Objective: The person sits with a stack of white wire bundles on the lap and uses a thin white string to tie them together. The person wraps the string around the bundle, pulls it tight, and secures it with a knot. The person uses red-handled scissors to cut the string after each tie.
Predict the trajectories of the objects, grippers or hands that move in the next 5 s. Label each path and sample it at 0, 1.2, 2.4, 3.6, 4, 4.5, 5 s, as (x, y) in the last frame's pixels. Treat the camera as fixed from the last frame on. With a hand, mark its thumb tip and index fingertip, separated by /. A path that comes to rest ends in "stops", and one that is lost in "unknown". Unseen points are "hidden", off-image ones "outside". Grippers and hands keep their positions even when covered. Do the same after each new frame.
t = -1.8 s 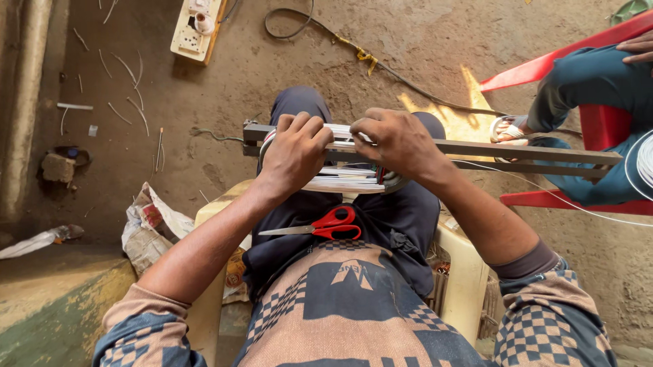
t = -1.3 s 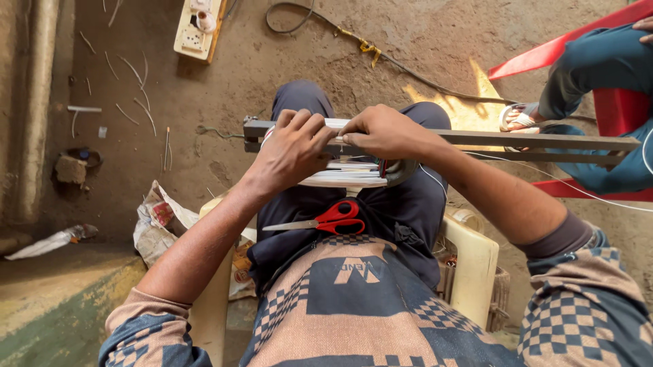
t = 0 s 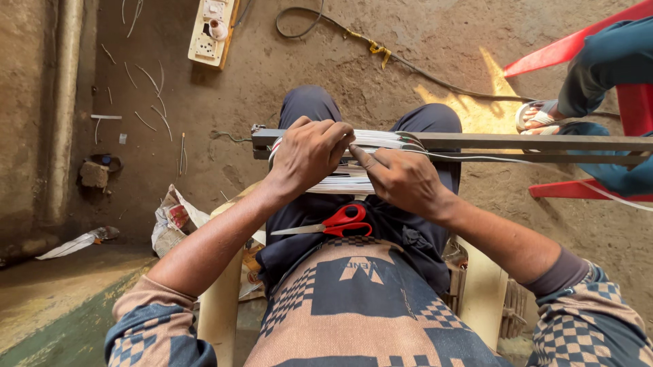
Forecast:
thin white tying string: hidden hidden (359, 157) (348, 151) (351, 154) (356, 157) (356, 170)
left hand: (349, 141)/(346, 134) (348, 177)/(361, 170) (352, 164)/(357, 154) (347, 155)/(341, 142) (352, 144)/(346, 139) (351, 154)/(344, 146) (356, 155)/(349, 149)
right hand: (371, 170)/(352, 148) (363, 149)/(362, 151) (372, 169)/(365, 152) (353, 154)/(356, 147) (358, 161)/(358, 153) (366, 159)/(370, 156) (377, 174)/(367, 189)

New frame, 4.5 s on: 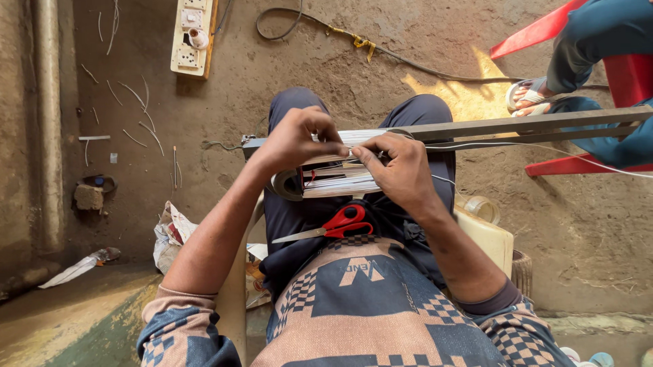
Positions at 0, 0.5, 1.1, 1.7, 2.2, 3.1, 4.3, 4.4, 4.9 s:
thin white tying string: (350, 153) (351, 167) (348, 162) (350, 139) (353, 127) (346, 154) stops
left hand: (344, 151)/(337, 144) (349, 151)/(342, 146) (354, 140)/(347, 134) (349, 162)/(339, 136) (346, 162)/(344, 141) (345, 154)/(347, 143) (340, 147)/(343, 136) (340, 153)/(343, 139) (345, 158)/(344, 145)
right hand: (360, 154)/(364, 151) (372, 169)/(363, 184) (330, 194)/(341, 188) (353, 136)/(357, 132) (357, 129)/(363, 121) (350, 162)/(352, 146) (347, 151)/(353, 144) (347, 150)/(354, 144) (351, 150)/(361, 145)

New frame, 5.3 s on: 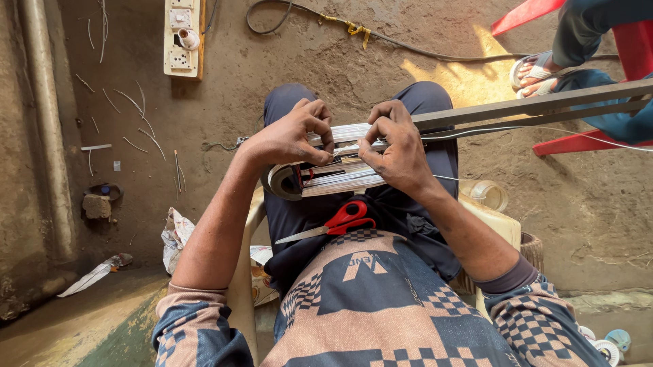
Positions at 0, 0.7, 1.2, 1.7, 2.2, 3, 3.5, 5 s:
red-handled scissors: (333, 224) (331, 229) (336, 234) (342, 233) (402, 203) (416, 175) (387, 159) (436, 260)
thin white tying string: (346, 149) (358, 144) (369, 142) (356, 144) (353, 124) (357, 126) (354, 120) hidden
left hand: (326, 166)/(326, 154) (356, 156)/(354, 137) (362, 153)/(361, 142) (362, 145)/(360, 132) (353, 123)/(351, 112) (358, 123)/(356, 114) (363, 122)/(360, 119) (360, 181)/(364, 171)
right hand: (361, 147)/(372, 147) (358, 227)/(347, 204) (350, 231)/(351, 228) (367, 235)/(360, 228) (415, 226)/(404, 206) (441, 205)/(442, 172) (403, 182)/(409, 156) (416, 173)/(419, 165)

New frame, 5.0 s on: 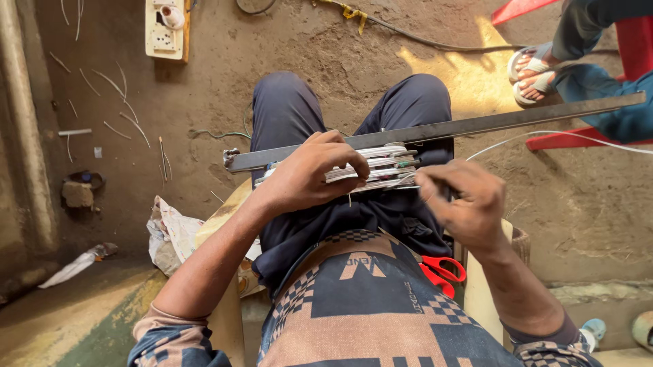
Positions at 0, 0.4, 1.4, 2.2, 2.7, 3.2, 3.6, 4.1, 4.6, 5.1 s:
white wire coils on metal winding frame: (352, 165) (354, 165) (334, 170) (329, 172) (330, 170) (340, 168) stops
thin white tying string: hidden hidden (330, 186) (322, 175) (327, 178) (334, 163) (338, 170) (341, 170) (345, 170) (349, 170)
left hand: (356, 186)/(360, 176) (359, 173)/(358, 163) (323, 194)/(323, 179) (320, 183)/(314, 171) (324, 184)/(317, 175) (317, 185)/(333, 178) (317, 185)/(325, 173) (322, 185)/(328, 177) (318, 181)/(325, 168) (319, 182)/(322, 171)
right hand: (415, 178)/(419, 171) (393, 170)/(393, 160) (342, 190)/(334, 176) (331, 183)/(333, 172) (350, 189)/(336, 175) (358, 177)/(355, 172) (365, 180)/(363, 173) (361, 173)/(365, 165) (372, 180)/(351, 162) (350, 156)/(354, 150)

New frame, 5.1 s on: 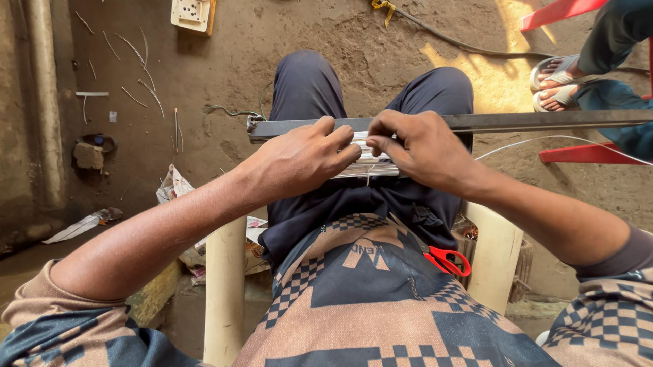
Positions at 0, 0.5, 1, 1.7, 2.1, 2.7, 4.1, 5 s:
white wire coils on metal winding frame: (360, 151) (358, 152) (358, 151) (360, 153) (361, 151) (363, 146) (373, 146) (368, 150)
left hand: (335, 166)/(340, 155) (334, 164)/(346, 149) (334, 166)/(342, 152) (344, 168)/(340, 163) (333, 150)/(325, 147) (334, 157)/(330, 148) (346, 175)/(365, 159) (355, 141)/(352, 131)
right hand: (371, 141)/(375, 136) (360, 148)/(367, 139) (363, 161)/(361, 152) (367, 155)/(378, 157) (355, 141)/(368, 146) (352, 145)/(366, 151) (382, 163)/(365, 143) (373, 180)/(357, 156)

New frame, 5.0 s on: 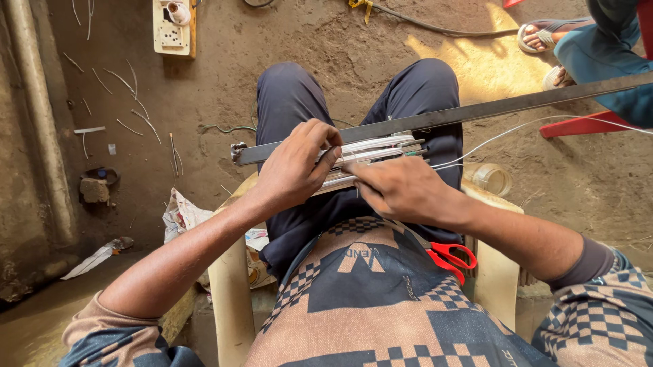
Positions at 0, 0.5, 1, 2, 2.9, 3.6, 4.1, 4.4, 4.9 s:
thin white tying string: (342, 165) hidden hidden hidden hidden (358, 168) (360, 169) stops
left hand: (338, 153)/(333, 144) (327, 169)/(328, 156) (332, 187)/(351, 178) (334, 194)/(349, 175) (321, 185)/(333, 174) (328, 190)/(351, 175) (341, 190)/(337, 179) (333, 187)/(340, 172) (332, 187)/(354, 173)
right hand: (361, 188)/(343, 166) (363, 183)/(361, 176) (362, 169)/(372, 171) (356, 173)/(361, 175) (332, 171)/(343, 178) (342, 140)/(343, 185) (341, 135)/(375, 172) (345, 130)/(374, 171) (348, 131)/(353, 179)

